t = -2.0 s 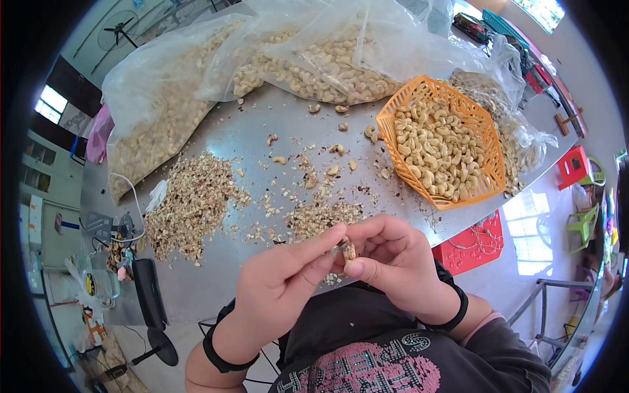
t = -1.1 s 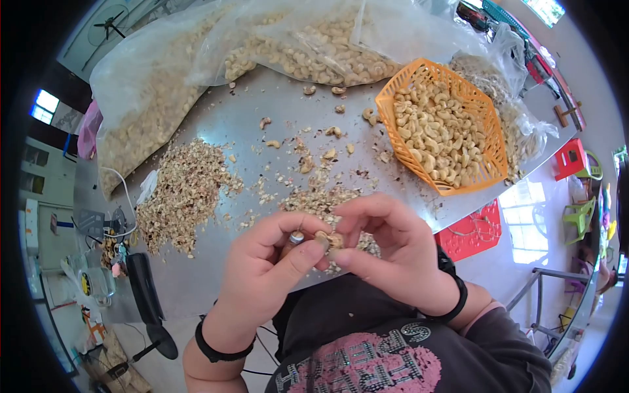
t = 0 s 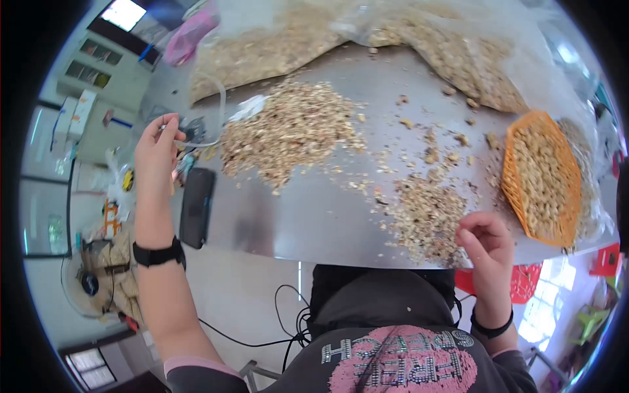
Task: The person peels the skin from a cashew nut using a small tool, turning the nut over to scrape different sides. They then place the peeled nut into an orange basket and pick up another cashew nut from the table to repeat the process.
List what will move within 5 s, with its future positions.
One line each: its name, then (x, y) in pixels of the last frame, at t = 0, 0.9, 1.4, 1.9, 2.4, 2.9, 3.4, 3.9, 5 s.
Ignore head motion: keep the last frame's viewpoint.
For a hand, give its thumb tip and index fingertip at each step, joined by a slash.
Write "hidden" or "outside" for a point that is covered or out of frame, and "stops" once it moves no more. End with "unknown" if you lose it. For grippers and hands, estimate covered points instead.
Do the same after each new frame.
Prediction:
small peeling knife with wooden handle: (162, 128) (479, 128) (490, 136) (476, 202) (482, 242) (474, 235) (460, 227) (474, 231) (459, 151)
cashew nut: (492, 140) (492, 140) (497, 145) (493, 222) (495, 243) (484, 247) (477, 244) (485, 235) hidden
left hand: (173, 119)/(176, 116) (481, 136)/(481, 122) (495, 147)/(491, 138) (489, 215)/(482, 211) (473, 247)/(491, 219) (470, 241)/(483, 225) (468, 240)/(471, 230) (471, 242)/(484, 219) (462, 159)/(458, 148)
right hand: (463, 235)/(465, 221) (466, 257)/(467, 243) (474, 254)/(474, 241) (493, 238)/(498, 212) (500, 253)/(496, 238) (483, 258)/(487, 245) (472, 255)/(488, 241) (486, 247)/(495, 234) (532, 223)/(540, 213)

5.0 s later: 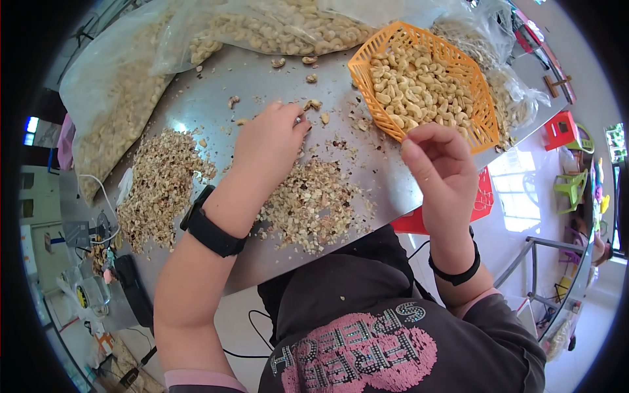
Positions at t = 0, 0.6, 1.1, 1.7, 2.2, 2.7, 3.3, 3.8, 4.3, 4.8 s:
small peeling knife with wooden handle: (298, 120) (294, 183) (321, 224) (325, 226) (318, 222) (318, 223) (316, 227) (321, 228) (311, 228) hidden
cashew nut with patchy skin: hidden (334, 199) (347, 207) (344, 210) (340, 208) (337, 213) (333, 211) (333, 217) (331, 209) (330, 223)
left hand: (305, 126)/(297, 117) (322, 186)/(316, 182) (316, 234)/(326, 192) (319, 239)/(331, 202) (310, 238)/(323, 202) (317, 240)/(328, 198) (316, 238)/(314, 191) (312, 233)/(323, 197) (312, 240)/(315, 189) (316, 236)/(326, 196)
right hand: (408, 153)/(417, 135) (336, 212)/(335, 182) (355, 217)/(347, 192) (349, 218)/(345, 198) (351, 214)/(340, 197) (351, 216)/(337, 201) (335, 232)/(332, 196) (337, 240)/(332, 210) (343, 224)/(327, 199) (339, 234)/(329, 212)

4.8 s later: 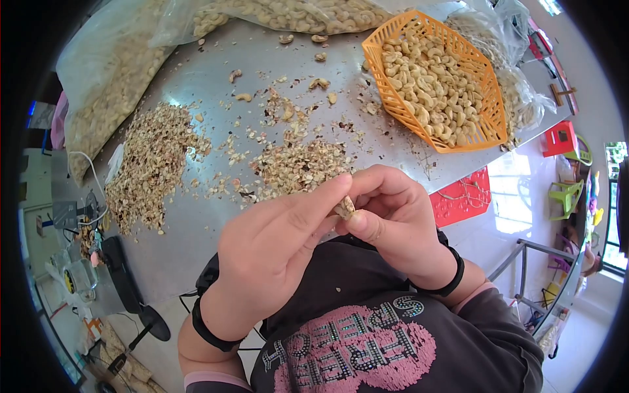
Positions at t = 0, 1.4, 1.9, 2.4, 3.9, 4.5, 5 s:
small peeling knife with wooden handle: hidden (322, 202) (323, 206) (311, 198) (286, 200) (315, 202) (302, 207)
cashew nut with patchy skin: (344, 206) (341, 188) (340, 190) (334, 190) (319, 202) (336, 206) (330, 215)
left hand: (324, 221)/(341, 175) (313, 219)/(326, 165) (316, 220)/(330, 162) (304, 216)/(316, 166) (302, 207)/(314, 185) (307, 222)/(310, 193) (309, 236)/(314, 187)
right hand: (352, 220)/(340, 195) (360, 193)/(336, 185) (358, 197)/(340, 195) (355, 197)/(337, 195) (336, 212)/(331, 194) (347, 203)/(335, 186) (344, 210)/(331, 195)

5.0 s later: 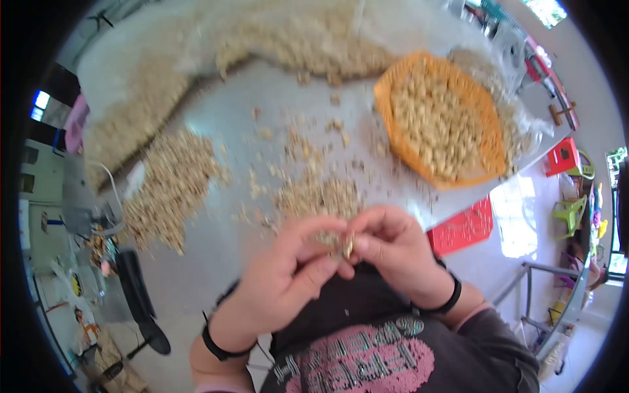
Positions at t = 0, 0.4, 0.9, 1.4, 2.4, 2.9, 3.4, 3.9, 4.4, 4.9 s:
cashew nut with patchy skin: (348, 246) (344, 235) (355, 248) (359, 253) (379, 262) (382, 239) (374, 228) (381, 230) (382, 229) (375, 230)
left hand: (330, 263)/(335, 223) (334, 258)/(337, 216) (339, 263)/(345, 233) (338, 266)/(349, 239) (362, 279)/(371, 245) (369, 251)/(378, 223) (368, 242)/(377, 212) (370, 242)/(379, 213) (364, 241)/(373, 214) (361, 242)/(367, 214)
right hand: (360, 242)/(349, 230) (357, 244)/(341, 223) (359, 262)/(350, 241) (361, 270)/(355, 245) (381, 277)/(373, 255) (385, 251)/(382, 231) (380, 240)/(369, 223) (384, 240)/(374, 223) (385, 241)/(374, 223) (377, 243)/(370, 224)

